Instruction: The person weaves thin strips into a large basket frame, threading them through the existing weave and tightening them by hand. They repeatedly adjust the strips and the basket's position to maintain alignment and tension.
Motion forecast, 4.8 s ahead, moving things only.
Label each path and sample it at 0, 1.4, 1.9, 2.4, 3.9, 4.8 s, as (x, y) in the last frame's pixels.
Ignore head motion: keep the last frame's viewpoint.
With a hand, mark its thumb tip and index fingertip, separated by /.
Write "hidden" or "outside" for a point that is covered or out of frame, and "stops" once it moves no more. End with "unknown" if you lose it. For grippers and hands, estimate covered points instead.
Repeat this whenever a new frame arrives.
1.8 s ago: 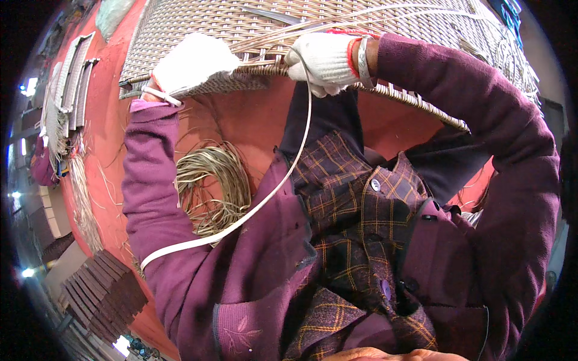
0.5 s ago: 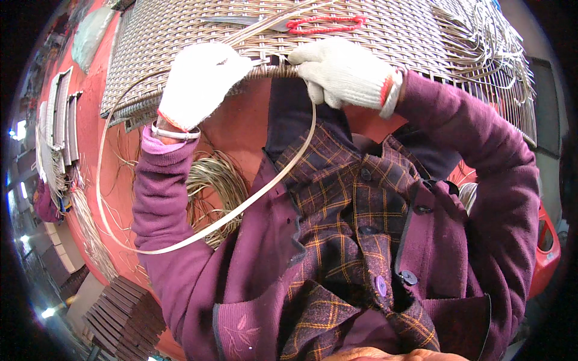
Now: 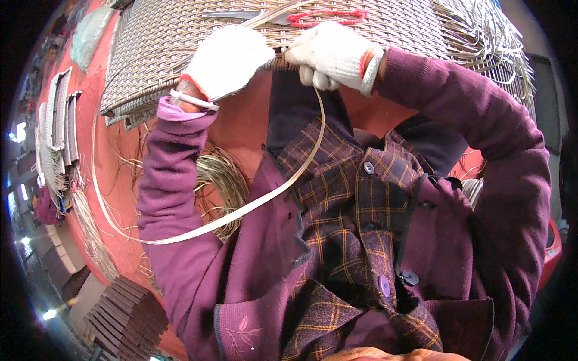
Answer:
long beige wicker strip: (217, 224) (232, 212) (225, 199) (224, 196) (248, 173) (260, 179)
left hand: (255, 60)/(263, 53) (297, 55)/(302, 43) (288, 53)/(290, 47) (284, 55)/(292, 51) (354, 59)/(358, 49) (331, 59)/(340, 54)
right hand: (284, 55)/(287, 70) (336, 81)/(323, 77) (342, 52)/(337, 54) (324, 71)/(326, 78) (408, 58)/(409, 69) (366, 66)/(360, 76)

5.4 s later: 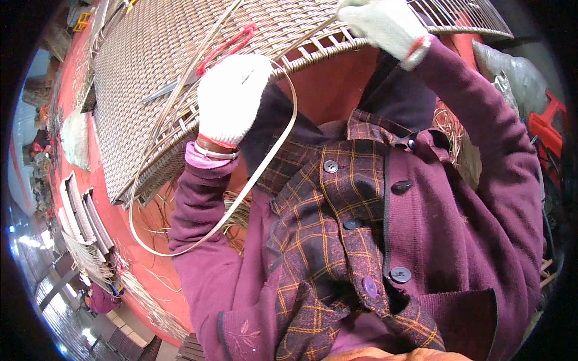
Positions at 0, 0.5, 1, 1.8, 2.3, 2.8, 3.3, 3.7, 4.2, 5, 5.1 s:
long beige wicker strip: (239, 200) (195, 155) (245, 202) (261, 187) (150, 90) (214, 205) (267, 194) (243, 163) (262, 168) (270, 159) (276, 157)
left hand: (266, 71)/(263, 63) (272, 71)/(276, 60) (271, 75)/(277, 68) (333, 117)/(339, 111) (332, 34)/(335, 36) (302, 54)/(296, 56) (333, 38)/(330, 34) (347, 36)/(343, 40) (344, 47)/(332, 52) (386, 28)/(384, 25) (392, 32)/(389, 33)
right hand: (344, 21)/(344, 28) (341, 51)/(327, 55) (307, 65)/(305, 72) (406, 30)/(397, 29) (387, 42)/(369, 39) (338, 65)/(325, 71) (370, 33)/(369, 31) (394, 48)/(375, 41) (382, 58)/(363, 53) (420, 35)/(420, 36) (420, 31)/(416, 31)

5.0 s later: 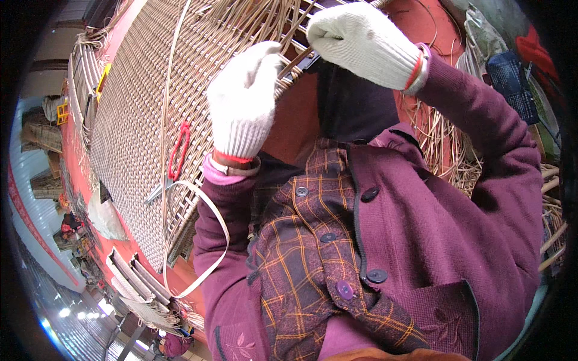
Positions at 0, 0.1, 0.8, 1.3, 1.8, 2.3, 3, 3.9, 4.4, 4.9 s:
long beige wicker strip: (226, 233) (229, 230) (222, 222) (238, 224) (251, 228) (300, 64) (245, 111) (275, 99) (270, 91) (283, 76)
left hand: (276, 65)/(277, 59) (286, 62)/(288, 60) (303, 54)/(299, 52) (285, 71)/(281, 59) (265, 101)/(254, 89) (275, 105)/(262, 94) (252, 139)/(224, 123) (207, 186)/(191, 184) (221, 177)/(200, 170) (252, 137)/(233, 121)
right hand: (318, 43)/(321, 42) (314, 41)/(312, 41) (312, 51)/(305, 52) (314, 49)/(307, 40) (411, 3)/(415, 1) (400, 4)/outside (314, 39)/(311, 45) (360, 3)/outside (323, 48)/(332, 39) (341, 36)/(341, 29)

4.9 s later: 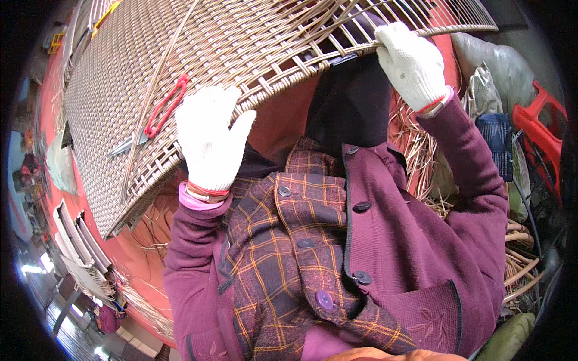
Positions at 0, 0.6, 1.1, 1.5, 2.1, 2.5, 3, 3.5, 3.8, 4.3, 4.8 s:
left hand: (248, 116)/(236, 92) (266, 107)/(237, 101) (265, 112)/(242, 109) (266, 102)/(254, 91) (207, 143)/(184, 131) (209, 144)/(196, 127) (170, 173)/(150, 163) (177, 176)/(162, 164) (153, 202)/(139, 199) (142, 194)/(131, 187) (139, 208)/(126, 206)
right hand: (377, 49)/(381, 43) (353, 55)/(343, 56) (361, 23)/(357, 47) (293, 87)/(280, 71) (245, 122)/(229, 109) (235, 125)/(223, 115) (202, 152)/(182, 145) (193, 153)/(180, 147) (171, 174)/(154, 171) (150, 185)/(144, 181) (145, 192)/(134, 194)

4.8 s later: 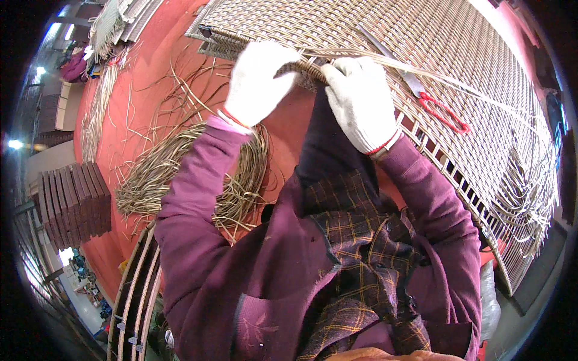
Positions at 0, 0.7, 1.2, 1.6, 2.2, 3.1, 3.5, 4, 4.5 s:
long beige wicker strip: hidden hidden hidden hidden hidden (427, 80) (437, 80) (370, 102) (352, 146)
left hand: (293, 74)/(294, 55) (271, 52)/(277, 40) (237, 48)/(237, 35) (237, 42)/(240, 27) (246, 44)/(250, 33) (308, 61)/(310, 54) (331, 65)/(331, 54) (358, 113)/(352, 101) (325, 140)/(339, 124)
right hand: (333, 85)/(327, 69) (301, 67)/(303, 61) (276, 70)/(269, 64) (277, 54)/(272, 43) (283, 93)/(281, 84) (346, 63)/(348, 58) (366, 66)/(369, 68) (374, 112)/(370, 107) (515, 155)/(514, 150)

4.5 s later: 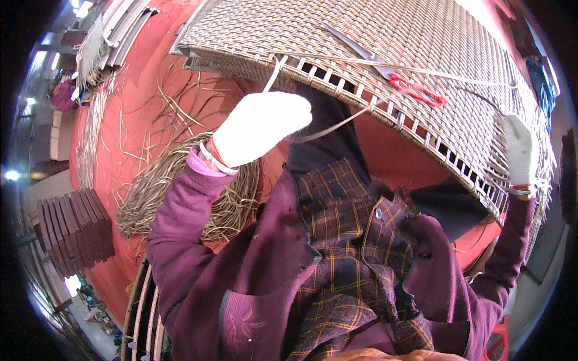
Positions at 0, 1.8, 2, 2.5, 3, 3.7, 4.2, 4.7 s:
long beige wicker strip: (330, 131) (350, 47) (326, 93) (291, 54) (299, 57) (310, 55) (321, 46) (310, 54)
left hand: (303, 129)/(314, 112) (318, 112)/(334, 99) (290, 101)/(303, 92) (252, 66)/(266, 59) (263, 58)/(274, 56) (284, 58)/(285, 54) (294, 60)/(294, 56) (292, 60)/(291, 56)
right hand: (498, 119)/(496, 115) (373, 119)/(369, 113) (385, 115)/(381, 112) (314, 77)/(306, 77) (314, 88)/(318, 87) (304, 72)/(303, 77) (354, 67)/(356, 73) (313, 64)/(319, 60)

